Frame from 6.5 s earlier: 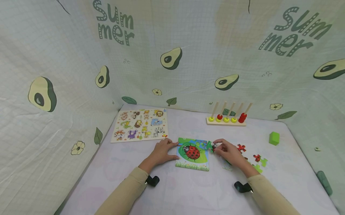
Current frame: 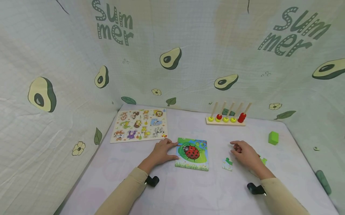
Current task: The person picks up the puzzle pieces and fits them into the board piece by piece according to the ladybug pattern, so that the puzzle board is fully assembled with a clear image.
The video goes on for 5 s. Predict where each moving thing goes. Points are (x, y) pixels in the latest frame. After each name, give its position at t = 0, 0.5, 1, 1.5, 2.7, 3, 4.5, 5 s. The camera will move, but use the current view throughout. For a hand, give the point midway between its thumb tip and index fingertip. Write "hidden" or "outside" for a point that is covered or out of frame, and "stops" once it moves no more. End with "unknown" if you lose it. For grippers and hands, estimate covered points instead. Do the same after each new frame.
red black-spotted puzzle piece: (238, 148) (239, 148) (239, 148) (239, 147) (232, 146) (231, 146) (195, 150) (193, 150)
right hand: (234, 149) (242, 150) (242, 150) (242, 149) (236, 146) (235, 145) (200, 152) (195, 152)

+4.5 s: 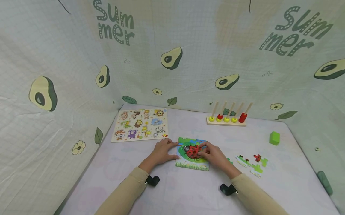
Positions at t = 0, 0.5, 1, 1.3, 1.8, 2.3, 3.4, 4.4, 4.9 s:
right hand: (201, 152) (196, 151) (193, 154) (192, 154) (193, 155) (191, 155) (192, 156) (205, 152) (222, 153)

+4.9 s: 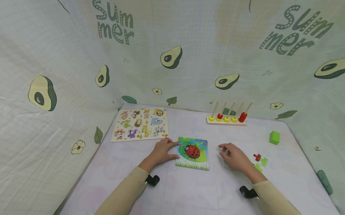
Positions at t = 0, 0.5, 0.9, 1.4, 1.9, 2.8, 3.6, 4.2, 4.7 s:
red and light green puzzle piece: (260, 159) (260, 159) (260, 159) (260, 159) (261, 158) (260, 157) (247, 154) (229, 154) (216, 154)
right hand: (222, 152) (238, 154) (254, 156) (265, 159) (268, 160) (267, 160) (255, 156) (236, 154) (221, 153)

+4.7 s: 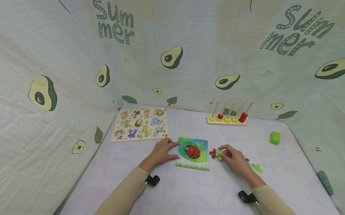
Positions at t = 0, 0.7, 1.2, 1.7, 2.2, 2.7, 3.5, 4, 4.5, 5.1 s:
red and light green puzzle piece: (216, 154) (202, 153) stops
right hand: (222, 153) (206, 153) (205, 153) (201, 157) (202, 157) (202, 157) (209, 156) (224, 157) (231, 160) (230, 166)

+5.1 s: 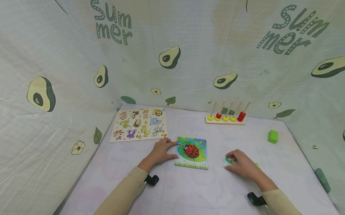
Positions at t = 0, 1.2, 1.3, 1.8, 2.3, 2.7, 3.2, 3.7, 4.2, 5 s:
white and green corner puzzle piece: (227, 162) (221, 160) (219, 158) (200, 156) (186, 158) (182, 159) stops
right hand: (228, 164) (224, 158) (223, 156) (203, 155) (188, 156) (184, 156) (183, 158) (183, 160) (183, 160) (189, 157)

